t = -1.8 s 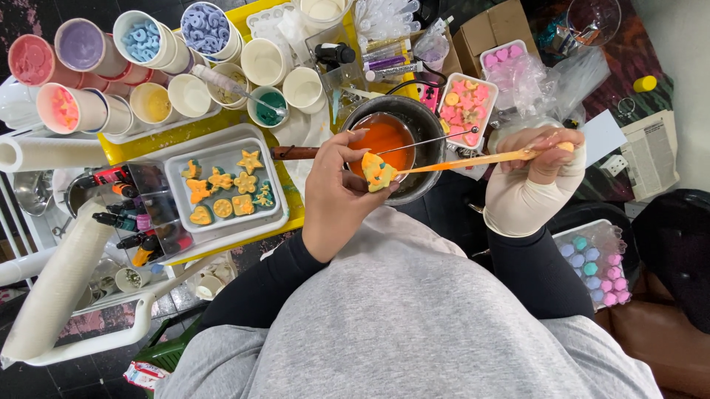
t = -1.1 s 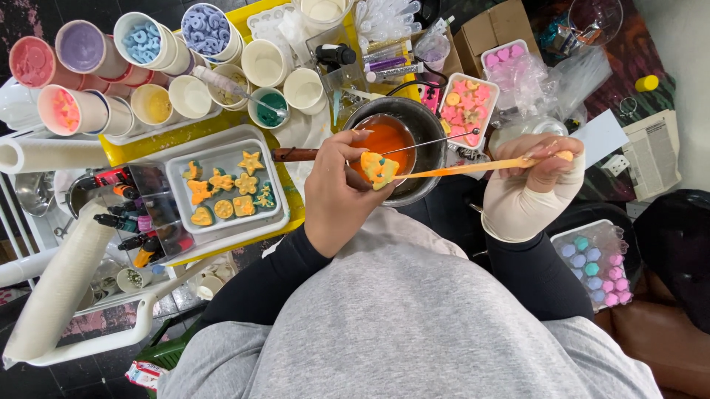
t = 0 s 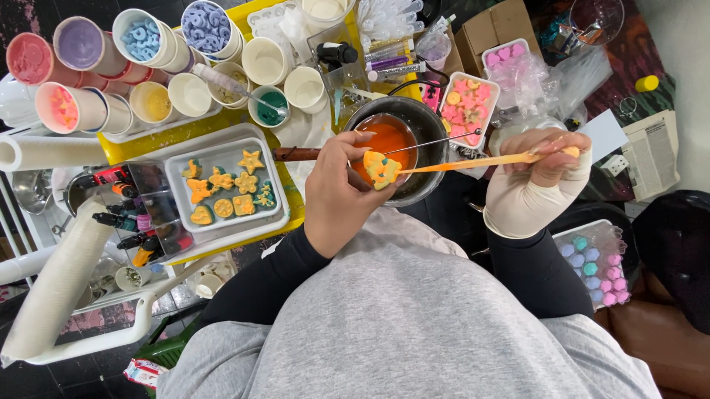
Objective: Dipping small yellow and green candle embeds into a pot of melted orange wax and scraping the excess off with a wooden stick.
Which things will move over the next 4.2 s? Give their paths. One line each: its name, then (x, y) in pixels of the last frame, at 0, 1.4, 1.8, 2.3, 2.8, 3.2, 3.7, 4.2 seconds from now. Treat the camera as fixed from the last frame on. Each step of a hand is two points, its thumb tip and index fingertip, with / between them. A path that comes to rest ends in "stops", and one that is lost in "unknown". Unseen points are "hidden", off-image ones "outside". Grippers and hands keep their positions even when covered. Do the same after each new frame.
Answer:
yellow and green candle embed: (382, 170) (381, 171) (383, 172) (383, 170) (384, 171) (380, 172) (376, 172) (331, 183)
orange-tinted wooden stick: (488, 162) (475, 170) (489, 166) (470, 173) (470, 174) (489, 167) (514, 148) (475, 155)
left hand: (400, 180)/(358, 156) (397, 181)/(356, 156) (398, 180)/(357, 157) (395, 184)/(361, 153) (393, 186)/(361, 156) (395, 184)/(357, 157) (396, 189)/(363, 149) (354, 206)/(330, 162)
right hand: (570, 163)/(541, 156) (557, 170)/(527, 163) (570, 166)/(540, 158) (548, 173)/(522, 165) (551, 174)/(522, 165) (573, 168)/(544, 158) (603, 157)/(569, 151) (525, 141)/(514, 140)

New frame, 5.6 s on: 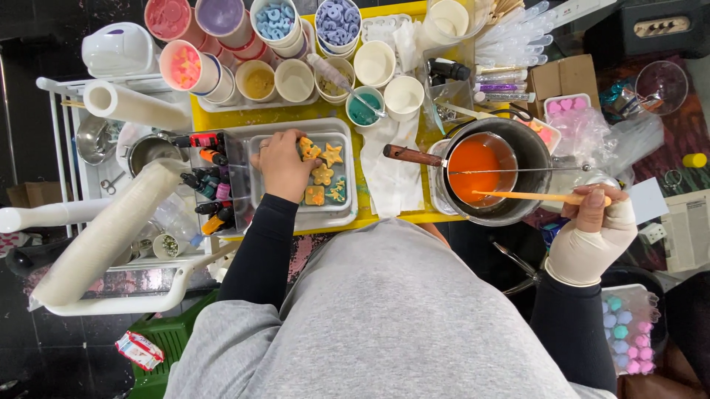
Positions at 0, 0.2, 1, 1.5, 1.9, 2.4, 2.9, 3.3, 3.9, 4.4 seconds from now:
yellow and green candle embed: (308, 149) (308, 148) (321, 164) stops
orange-tinted wooden stick: (541, 196) (539, 196) (512, 210) (488, 213) (484, 213) (500, 209) (505, 209) stops
left hand: (319, 164)/(303, 138) (318, 164)/(300, 136) (398, 193)/(389, 182) (439, 229)/(443, 232) (431, 199)/(449, 189) (446, 185)/(453, 141) (462, 182)/(481, 151) (459, 187)/(485, 163) (462, 194)/(482, 176) (463, 192)/(486, 172)
right hand: (601, 192)/(580, 197) (595, 193)/(578, 197) (518, 214)/(529, 217) (470, 234)/(488, 224) (471, 236)/(495, 229) (514, 222)/(527, 218) (514, 220)/(529, 214) (514, 224)/(531, 220) stops

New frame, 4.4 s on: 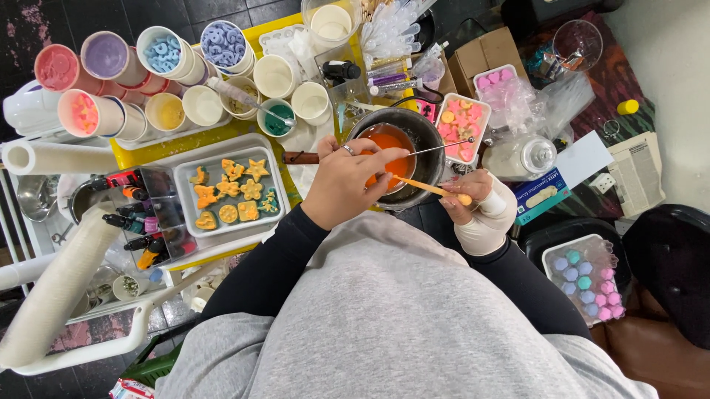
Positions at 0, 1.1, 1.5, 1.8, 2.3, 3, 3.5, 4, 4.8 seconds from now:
orange-tinted wooden stick: (432, 188) (432, 191) (430, 192) (430, 192) (414, 198) (391, 214) (382, 189) (368, 181) (369, 172)
left hand: (389, 176)/(403, 153) (376, 179)/(374, 127) (372, 181)/(380, 131) (375, 183)/(383, 144) (361, 192)/(364, 172) (391, 216)/(398, 230) (391, 202)/(393, 214) (376, 195)/(377, 207) (374, 199)/(370, 210)
right hand: (438, 196)/(454, 192) (439, 197)/(452, 193) (437, 199)/(450, 194) (438, 200)/(450, 194) (415, 236)/(424, 207) (388, 254)/(382, 241) (403, 243)/(395, 243) (378, 239)/(373, 251) (368, 221)/(362, 232)

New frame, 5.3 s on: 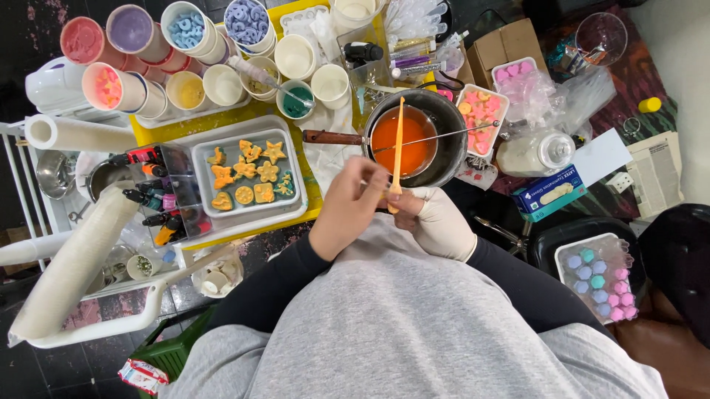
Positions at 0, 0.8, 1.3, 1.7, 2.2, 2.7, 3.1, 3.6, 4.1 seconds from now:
orange-tinted wooden stick: (398, 155) (392, 159) (396, 156) (391, 173) (396, 178) (398, 184) (398, 194) (398, 200) (400, 199)
left hand: (386, 178)/(383, 187) (370, 204)/(376, 224) (373, 212)/(377, 231) (375, 218)/(384, 234) (383, 220)/(386, 238) (380, 228)/(376, 249) (381, 233)/(373, 256) (383, 239)/(373, 263) (385, 239)/(375, 263)
right hand: (395, 196)/(389, 203) (380, 194)/(356, 195) (382, 196)/(370, 200) (383, 199)/(373, 210) (387, 199)/(378, 209) (389, 196)/(386, 206) (394, 192)/(389, 202) stops

